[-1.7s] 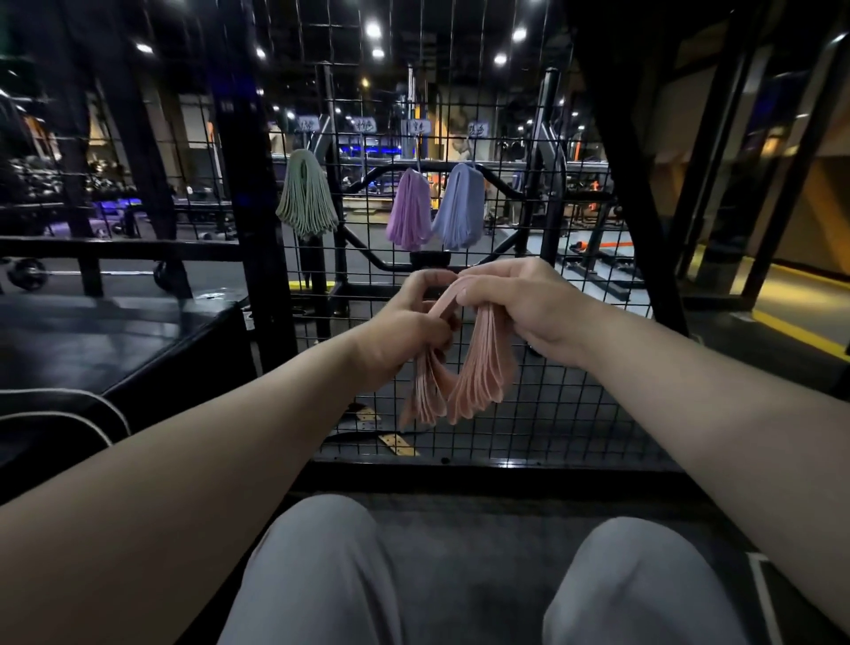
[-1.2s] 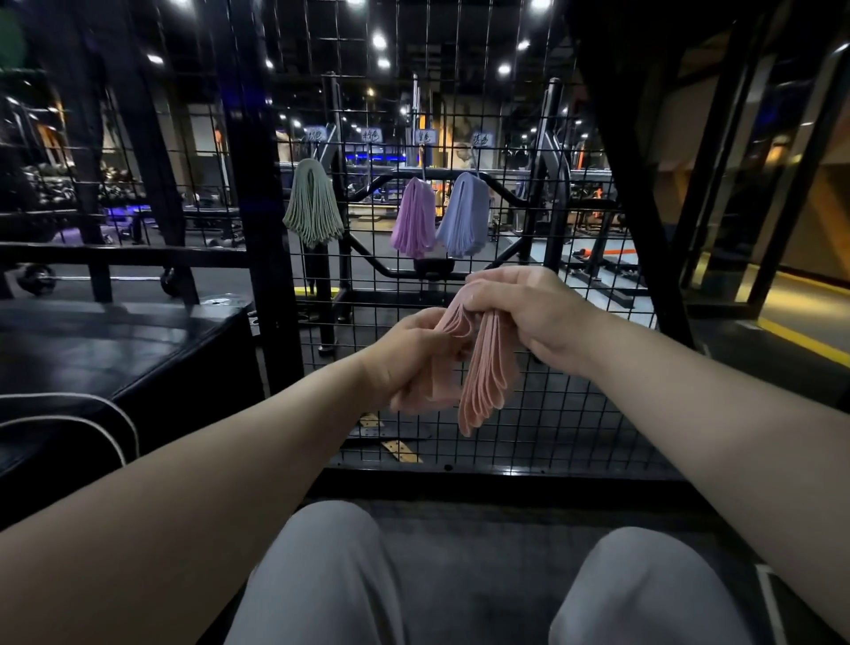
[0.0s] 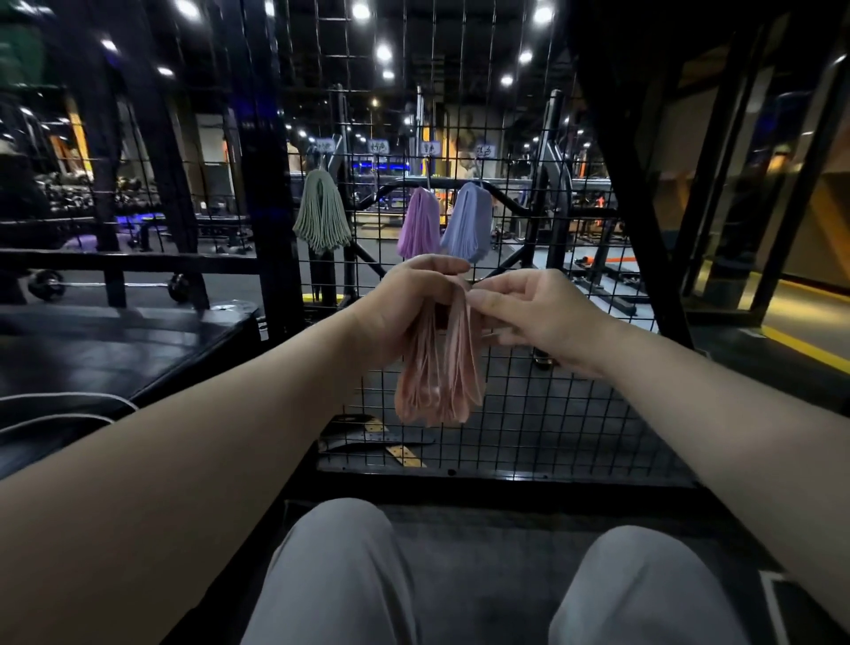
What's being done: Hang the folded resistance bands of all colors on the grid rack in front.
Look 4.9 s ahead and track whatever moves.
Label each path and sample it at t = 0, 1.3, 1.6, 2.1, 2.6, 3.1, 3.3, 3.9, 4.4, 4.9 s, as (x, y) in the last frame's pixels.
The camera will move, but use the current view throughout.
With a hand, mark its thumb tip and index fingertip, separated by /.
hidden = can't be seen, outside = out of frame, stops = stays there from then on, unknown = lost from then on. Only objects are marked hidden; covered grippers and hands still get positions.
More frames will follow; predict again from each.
bundle of pink resistance bands: (441, 352) (424, 278) (401, 277) (396, 261) (386, 260) (382, 253) (387, 256) (393, 248) (386, 234) (375, 207)
left hand: (455, 303)/(469, 279) (421, 214)/(438, 208) (413, 211)/(431, 203) (391, 219)/(402, 208) (380, 244)/(391, 225) (384, 235)/(397, 220) (386, 237)/(398, 225) (385, 223)/(390, 201) (378, 207)/(383, 181) (362, 170)/(364, 165)
right hand: (471, 296)/(471, 296) (408, 215)/(452, 191) (399, 228)/(417, 178) (391, 218)/(398, 210) (371, 225)/(383, 212) (378, 216)/(388, 206) (380, 215)/(392, 204) (387, 228)/(391, 208) (368, 196)/(386, 191) (361, 169)/(374, 169)

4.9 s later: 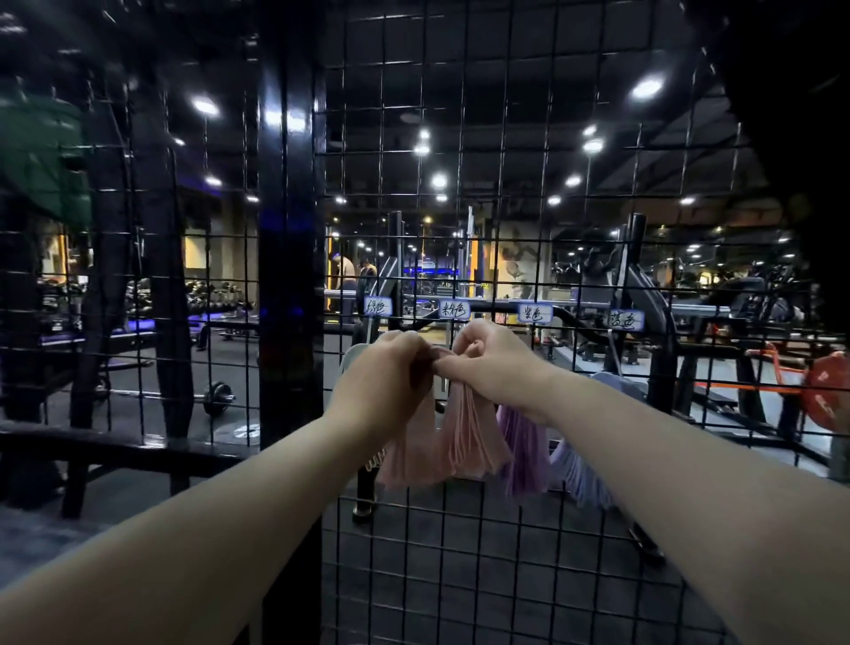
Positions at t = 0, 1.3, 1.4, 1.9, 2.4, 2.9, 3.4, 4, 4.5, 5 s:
left hand: (431, 361)/(434, 350) (430, 377)/(433, 372) (434, 383)/(437, 378) (434, 395)/(441, 393) (441, 392)/(448, 405) (433, 387)/(445, 382) (443, 396)/(448, 398) (443, 376)/(441, 363) (444, 392)/(449, 369) (442, 381)/(450, 368)
right hand: (430, 361)/(450, 357) (447, 362)/(452, 372) (447, 363)/(451, 373) (454, 375)/(460, 372) (450, 388)/(464, 376) (441, 403)/(456, 387) (445, 415)/(455, 427) (444, 374)/(463, 383) (438, 380)/(459, 375) (444, 379)/(457, 372)

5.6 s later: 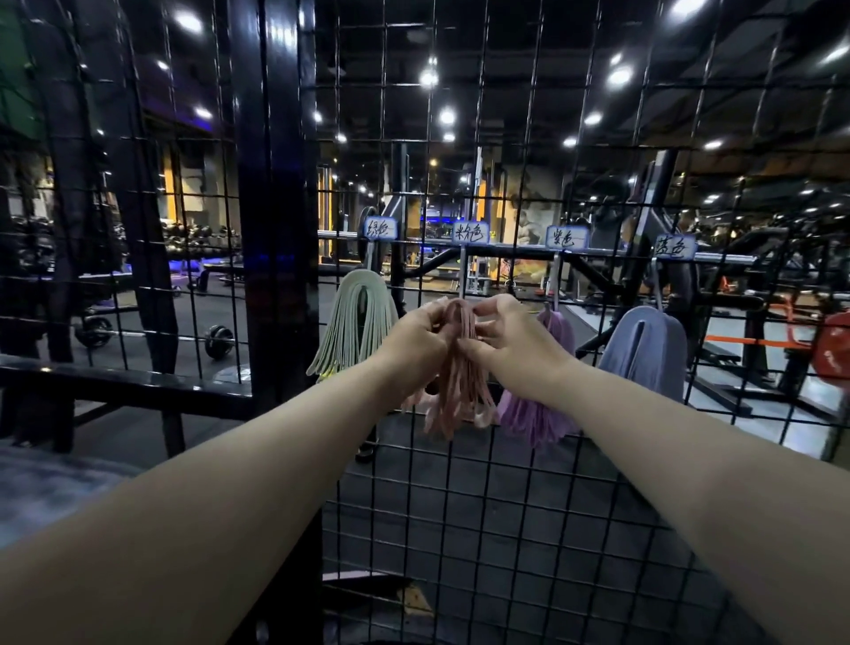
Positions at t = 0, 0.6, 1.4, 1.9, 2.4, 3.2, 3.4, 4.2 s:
left hand: (460, 322)/(477, 317) (448, 342)/(471, 325) (461, 347)/(448, 339) (445, 343)/(460, 340) (444, 401)/(462, 397) (441, 416)/(457, 410) (421, 405)/(434, 417) (455, 408)/(447, 426)
right hand: (457, 342)/(469, 313) (478, 357)/(481, 319) (491, 376)/(472, 345) (475, 364)/(482, 368) (489, 384)/(491, 398) (492, 401)/(495, 415) (497, 404)/(503, 418) (478, 379)/(490, 392)

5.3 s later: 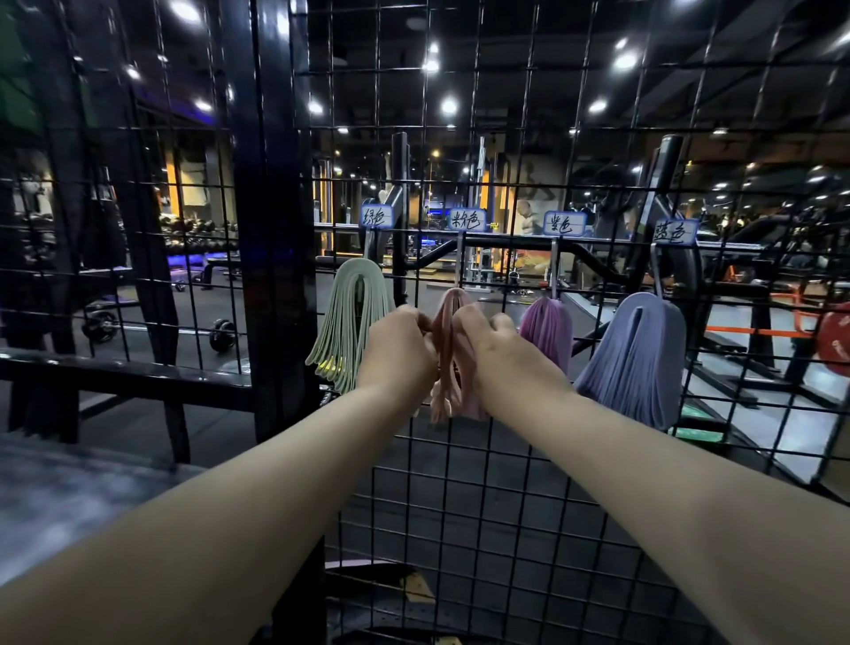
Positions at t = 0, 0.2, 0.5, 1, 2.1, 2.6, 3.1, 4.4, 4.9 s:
left hand: (431, 327)/(434, 328) (428, 338)/(439, 336) (433, 353)/(448, 349) (434, 417)/(438, 418) unknown
right hand: (484, 369)/(459, 313) (493, 376)/(464, 345) (485, 364)/(469, 351) (482, 364)/(467, 355) (481, 346)/(488, 350) (461, 350)/(480, 352) (478, 323)/(476, 328) (482, 368)/(475, 376) (477, 388)/(478, 386)

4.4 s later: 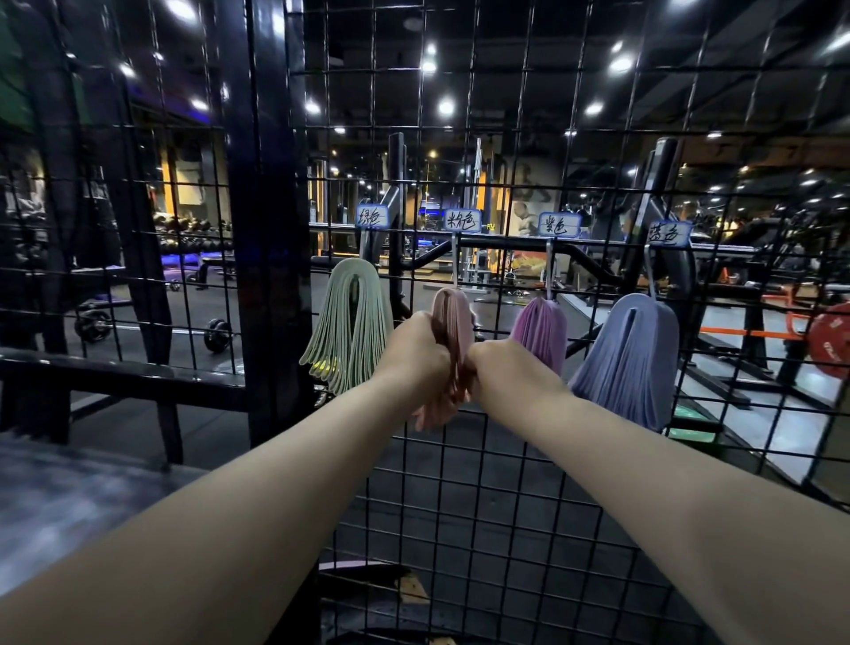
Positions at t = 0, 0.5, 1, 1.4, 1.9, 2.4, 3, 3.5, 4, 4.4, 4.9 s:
left hand: (434, 348)/(448, 337) (437, 366)/(453, 355) (445, 384)/(450, 360) (451, 333)/(455, 334) (454, 327)/(471, 304) (433, 324)/(457, 316) (452, 297)/(469, 306) (437, 368)/(461, 367) (440, 382)/(457, 378) (439, 387)/(452, 381) (443, 380)/(459, 391)
right hand: (477, 369)/(470, 376) (472, 388)/(473, 386) (465, 393)/(466, 398) (450, 318)/(483, 340) (446, 298)/(460, 322) (435, 305)/(456, 335) (461, 320)/(466, 334) (463, 381)/(460, 387) (504, 430)/(530, 420) (471, 422)/(470, 418) (456, 377)/(466, 398)

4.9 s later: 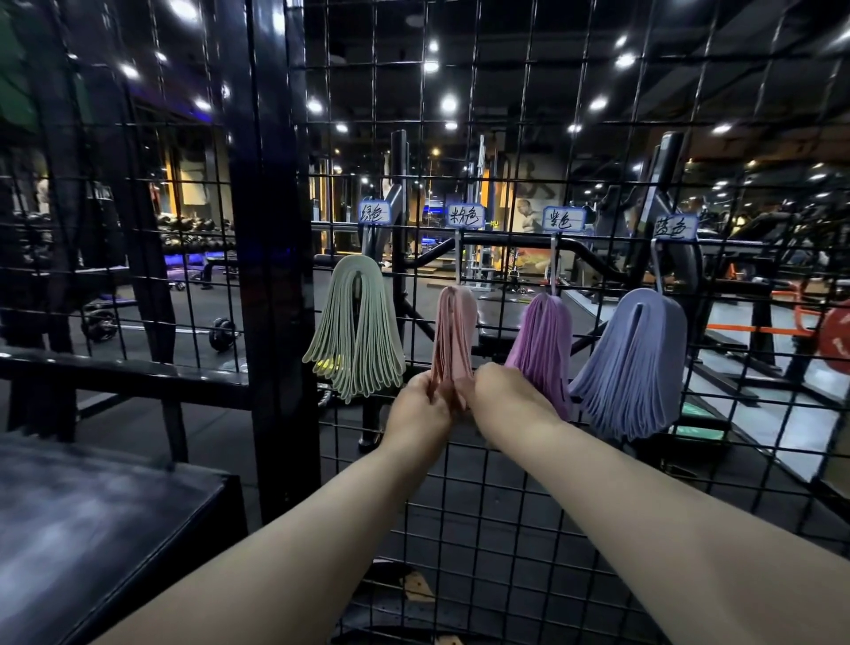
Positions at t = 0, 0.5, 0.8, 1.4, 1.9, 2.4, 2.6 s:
left hand: (447, 376)/(463, 388) (431, 409)/(430, 432) (436, 313)/(451, 313) (448, 304)/(466, 302) (458, 309)/(444, 321) (461, 367)/(448, 361) (464, 392)/(446, 389)
right hand: (460, 374)/(471, 395) (452, 378)/(485, 420) (448, 311)/(478, 330) (471, 333)/(468, 329) (458, 370)/(459, 377) (545, 428)/(529, 420) (529, 448)/(513, 434)

